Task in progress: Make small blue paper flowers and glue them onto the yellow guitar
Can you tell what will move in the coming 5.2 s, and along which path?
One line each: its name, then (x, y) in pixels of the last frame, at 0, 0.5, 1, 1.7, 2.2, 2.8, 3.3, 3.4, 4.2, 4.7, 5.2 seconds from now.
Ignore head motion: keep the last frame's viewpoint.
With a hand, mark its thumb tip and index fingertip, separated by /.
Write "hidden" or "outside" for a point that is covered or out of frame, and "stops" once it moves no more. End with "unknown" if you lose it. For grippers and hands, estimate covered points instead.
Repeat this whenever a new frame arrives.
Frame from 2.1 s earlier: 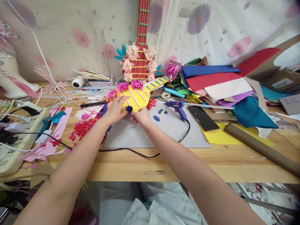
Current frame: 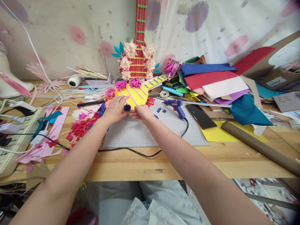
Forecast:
left hand: (125, 111)/(130, 98) (115, 102)/(116, 88) (151, 117)/(154, 111) (152, 121)/(155, 112) (152, 116)/(150, 112) (152, 115)/(149, 111) (150, 114)/(147, 111) (149, 113)/(146, 111) (151, 114)/(149, 110) (153, 115)/(152, 115) (150, 114)/(151, 113)
right hand: (133, 110)/(132, 106) (148, 106)/(152, 104) (157, 116)/(157, 113) (157, 117)/(156, 112) (156, 114)/(157, 109) (155, 114)/(157, 110) (156, 116)/(157, 110) (156, 117)/(156, 110) (155, 113)/(156, 108) (156, 114)/(156, 109) (178, 110)/(182, 110)

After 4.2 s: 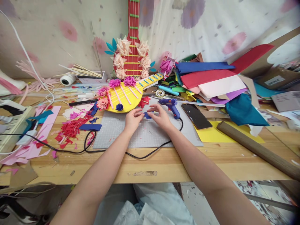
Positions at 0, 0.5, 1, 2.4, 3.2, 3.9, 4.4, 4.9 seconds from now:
blue hot glue gun: (170, 104) (170, 104) (171, 104) (164, 110) (164, 110) (165, 111) (170, 104) (169, 104)
right hand: (148, 113)/(150, 107) (149, 114)/(150, 108) (172, 110)/(177, 110) (160, 114)/(165, 119) (160, 114)/(165, 118) (161, 115)/(165, 119) (164, 106)/(170, 108) (164, 113)/(170, 115)

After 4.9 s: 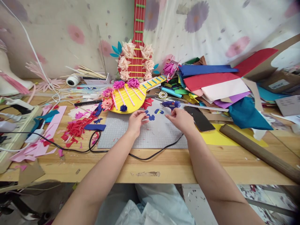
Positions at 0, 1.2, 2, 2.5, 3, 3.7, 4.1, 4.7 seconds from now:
small blue paper petal: (147, 112) (115, 110) (124, 112) (125, 111) (124, 111) hidden hidden hidden
left hand: (147, 113)/(144, 112) (114, 111)/(110, 104) (119, 113)/(118, 106) (122, 112)/(119, 106) (124, 105)/(119, 104) (129, 101)/(127, 96) (146, 120)/(148, 113) (144, 121)/(146, 113)
right hand: (167, 115)/(172, 117) (124, 108)/(126, 97) (126, 110)/(130, 101) (126, 109)/(130, 101) (126, 108)/(129, 101) (151, 106)/(151, 106) (155, 117)/(151, 113) (152, 117)/(150, 112)

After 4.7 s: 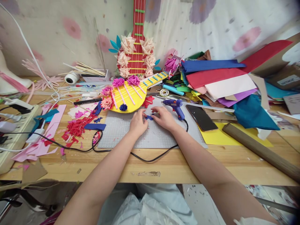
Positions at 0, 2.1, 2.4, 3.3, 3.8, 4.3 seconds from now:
blue hot glue gun: (175, 105) (175, 105) (175, 105) (165, 113) stops
right hand: (152, 116)/(150, 110) (170, 119)/(172, 119) (176, 111)/(182, 108) (162, 118)/(164, 120) (162, 118)/(162, 118) (162, 118)/(161, 117)

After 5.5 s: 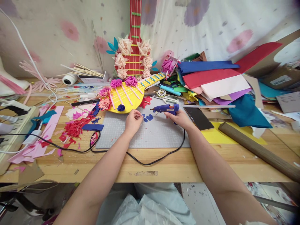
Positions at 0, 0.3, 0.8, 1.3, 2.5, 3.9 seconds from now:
small blue paper petal: (143, 116) (142, 111) (107, 101) (115, 115) (118, 111) (112, 105)
left hand: (142, 116)/(140, 115) (139, 112)/(138, 111) (108, 102)/(104, 102) (118, 116)/(112, 115) (117, 109)/(118, 110) (115, 107)/(110, 102)
right hand: (164, 113)/(166, 116) (164, 107)/(169, 109) (167, 111)/(176, 106) (167, 111)/(175, 107) stops

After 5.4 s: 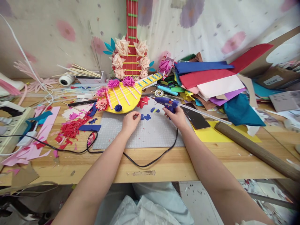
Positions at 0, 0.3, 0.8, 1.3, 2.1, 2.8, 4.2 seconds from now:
blue hot glue gun: (168, 103) (161, 113) (158, 115) (158, 115) (160, 113) (167, 104) (167, 105)
small blue paper petal: (142, 116) (140, 115) (140, 117) (140, 117) (140, 116) (141, 113) (117, 106)
left hand: (141, 115)/(141, 116) (139, 115)/(140, 116) (138, 116)/(139, 117) (139, 116)/(140, 117) (139, 116)/(140, 118) (140, 114)/(140, 113) (115, 106)/(114, 106)
right hand: (163, 108)/(166, 109) (156, 117)/(157, 117) (154, 120)/(153, 117) (154, 120)/(153, 116) (155, 117)/(154, 113) (162, 106)/(166, 109) (130, 112)/(134, 113)

